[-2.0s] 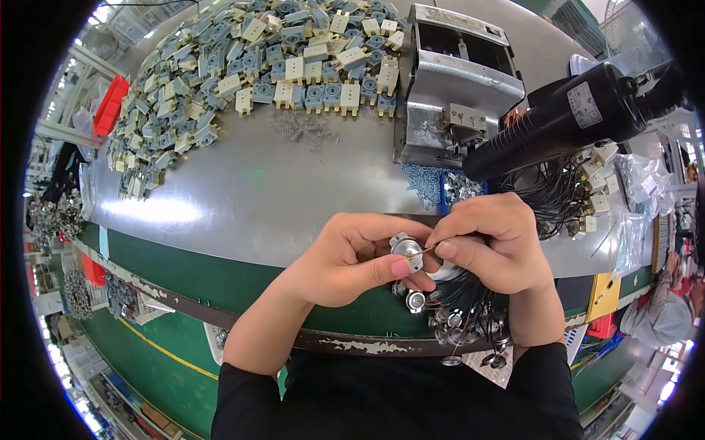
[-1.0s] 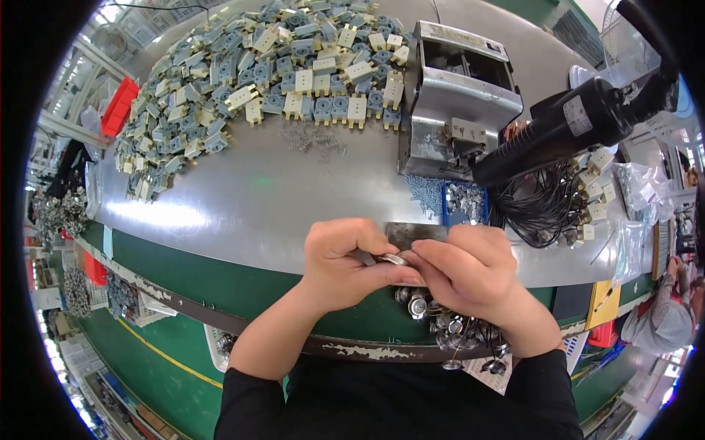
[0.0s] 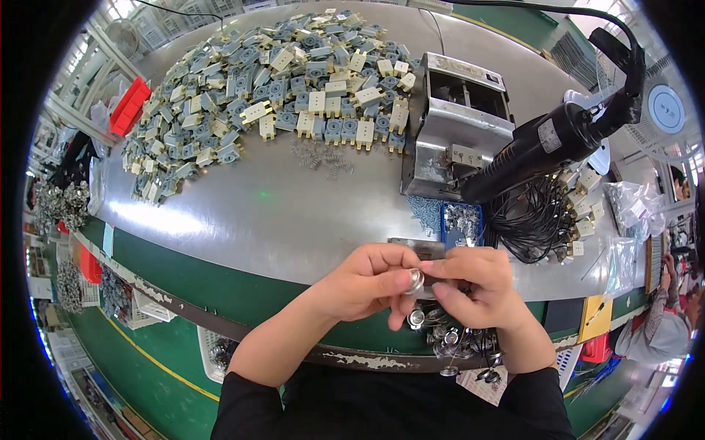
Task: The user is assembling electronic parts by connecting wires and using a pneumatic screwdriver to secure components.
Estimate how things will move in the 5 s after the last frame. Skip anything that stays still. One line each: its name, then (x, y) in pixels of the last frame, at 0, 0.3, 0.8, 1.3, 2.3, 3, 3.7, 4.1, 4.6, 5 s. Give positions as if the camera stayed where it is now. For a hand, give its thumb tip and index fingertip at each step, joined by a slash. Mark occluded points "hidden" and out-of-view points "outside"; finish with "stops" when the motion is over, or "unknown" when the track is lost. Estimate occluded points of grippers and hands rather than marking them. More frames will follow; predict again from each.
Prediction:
round metal capsule with black wire: (413, 279) (412, 260) (441, 283) (404, 275) (409, 280) (502, 288) (481, 286) (469, 283) (459, 286) (446, 282)
gray and cream switch block: (267, 128) (267, 128) (267, 128) (269, 154) (378, 291) (406, 276) (427, 264) (418, 262) stops
left hand: (405, 272)/(416, 279) (409, 264)/(412, 253) (333, 195)/(330, 171) (274, 174)/(265, 154) (368, 316)/(376, 268) (418, 277)/(442, 244) (417, 276)/(424, 259) (396, 249)/(403, 229) (334, 182)/(321, 165) (361, 216)/(367, 204)
right hand: (436, 284)/(421, 263) (433, 281)/(420, 249) (455, 275)/(447, 245) (462, 248)/(460, 232) (465, 236)/(464, 229) (492, 247)/(493, 246) (481, 251)/(485, 253) (470, 257)/(470, 245) (468, 260)/(466, 249) (469, 270)/(457, 263)

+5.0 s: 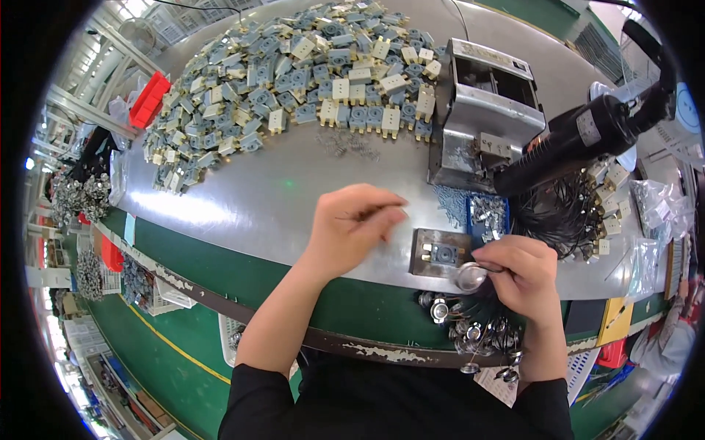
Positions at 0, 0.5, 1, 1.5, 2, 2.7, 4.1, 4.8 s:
round metal capsule with black wire: (470, 276) (474, 301) (485, 237) (447, 255) (444, 254) stops
left hand: (386, 206)/(392, 194) (440, 264)/(451, 250) (445, 273)/(451, 241) (448, 271)/(454, 242) (443, 268)/(449, 244) (443, 268)/(451, 245) (446, 269)/(451, 241) (445, 270)/(455, 250)
right hand: (494, 265)/(482, 258) (489, 306)/(489, 289) (510, 255)/(500, 244) (476, 261)/(472, 251) (472, 263)/(464, 254) (476, 258)/(466, 248) (464, 252)/(459, 228) (626, 164)/(533, 87)

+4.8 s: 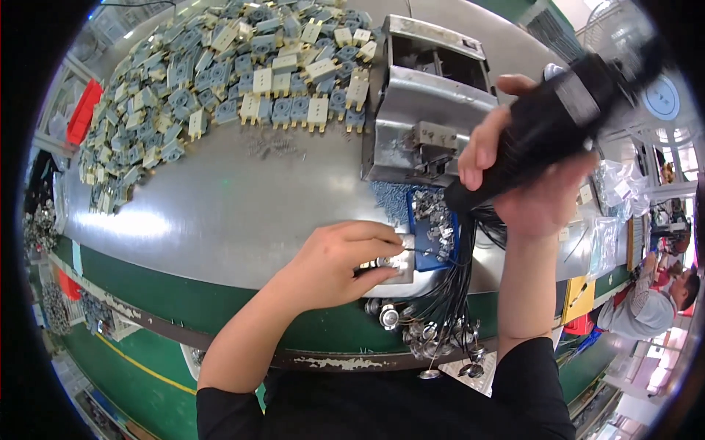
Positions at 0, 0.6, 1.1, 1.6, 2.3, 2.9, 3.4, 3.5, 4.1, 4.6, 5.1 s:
black powered screwdriver: (540, 130) (552, 92) (547, 89) (552, 173) (523, 242) (516, 266) (571, 121) (567, 113) (551, 98) (553, 180) (501, 213)
right hand: (610, 168)/(490, 68) (629, 126)/(531, 36) (625, 128)/(521, 35) (645, 218)/(504, 73) (591, 324)/(483, 149) (570, 353)/(466, 197) (655, 171)/(560, 53) (649, 157)/(555, 47) (629, 129)/(530, 42) (650, 222)/(504, 68) (590, 298)/(452, 93)

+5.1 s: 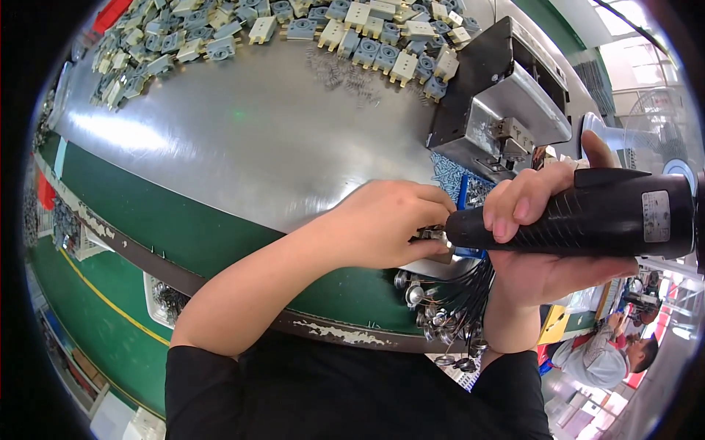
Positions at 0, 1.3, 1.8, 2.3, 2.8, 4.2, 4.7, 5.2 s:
round metal capsule with black wire: (432, 232) (427, 234) (441, 231) (430, 250) (429, 256) hidden hidden hidden
gray and cream switch block: (424, 234) hidden (431, 235) (431, 257) (435, 266) (603, 259) (590, 265) (590, 265)
black powered screwdriver: (578, 218) (568, 252) (600, 189) (596, 165) stops
left hand: (438, 251)/(435, 230) (435, 248)/(440, 230) (437, 248)/(451, 224) (427, 264)/(439, 246) (423, 268)/(432, 253) (447, 331)/(467, 315) (435, 313)/(451, 311) (443, 348)/(459, 334)
right hand: (644, 288)/(583, 113) (589, 354)/(549, 185) (661, 265)/(612, 110) (509, 250)/(527, 208) (457, 269)/(455, 240) (592, 232)/(603, 247) (485, 298)/(489, 286) (476, 281)/(489, 272)

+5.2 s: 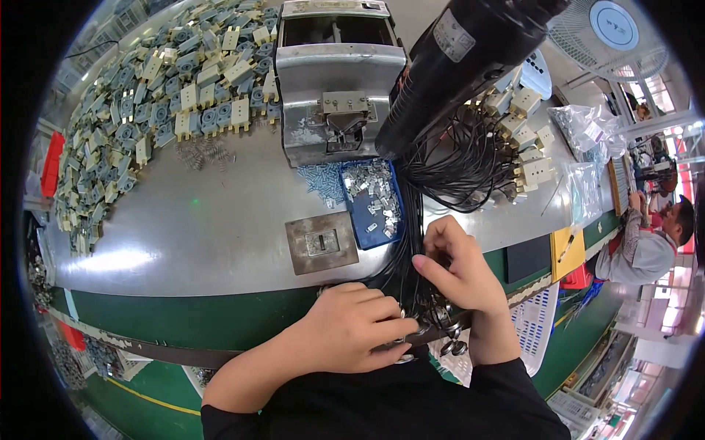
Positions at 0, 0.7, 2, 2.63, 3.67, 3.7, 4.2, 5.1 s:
round metal capsule with black wire: hidden hidden (263, 305) (305, 272) (311, 296) (307, 292) (301, 246) (311, 256)
left hand: (403, 344)/(410, 327) (389, 355)/(387, 338) (279, 308)/(264, 295) (302, 282)/(325, 250) (315, 314)/(322, 293) (306, 307)/(318, 288) (311, 256)/(309, 242) (312, 266)/(318, 251)
right hand: (415, 263)/(426, 247) (437, 321)/(441, 289) (319, 299)/(309, 286) (334, 273)/(334, 262) (325, 271)/(314, 244) (332, 268)/(311, 249) (347, 268)/(302, 233) (353, 268)/(317, 238)

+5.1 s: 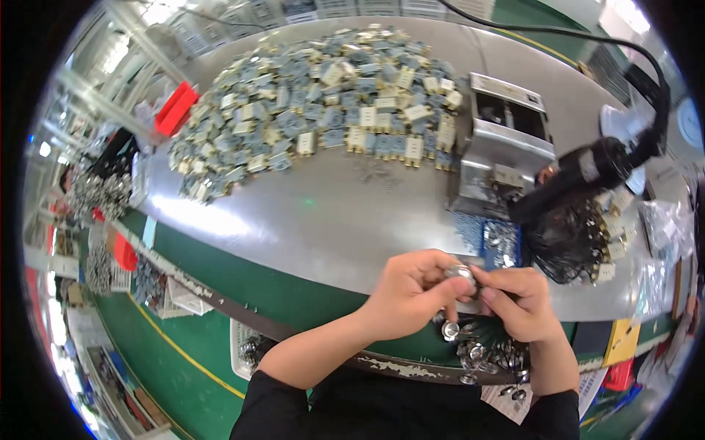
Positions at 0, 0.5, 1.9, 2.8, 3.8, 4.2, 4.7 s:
round metal capsule with black wire: (459, 279) (592, 305) (609, 297) (598, 305) (518, 267) (494, 270) (461, 279)
gray and cream switch block: (305, 143) (304, 141) (462, 282) (459, 274) (454, 277) (457, 275) (451, 278)
left hand: (461, 286)/(466, 278) (314, 162)/(303, 137) (457, 290)/(453, 271) (396, 196)/(380, 173) (459, 285)/(465, 271) (461, 290)/(465, 267) (460, 292)/(467, 266)
right hand: (482, 298)/(469, 268) (515, 267)/(516, 247) (525, 267)/(531, 263) (519, 273)/(519, 273) (532, 290)/(517, 275) (512, 290)/(507, 273) (482, 288)/(479, 276)

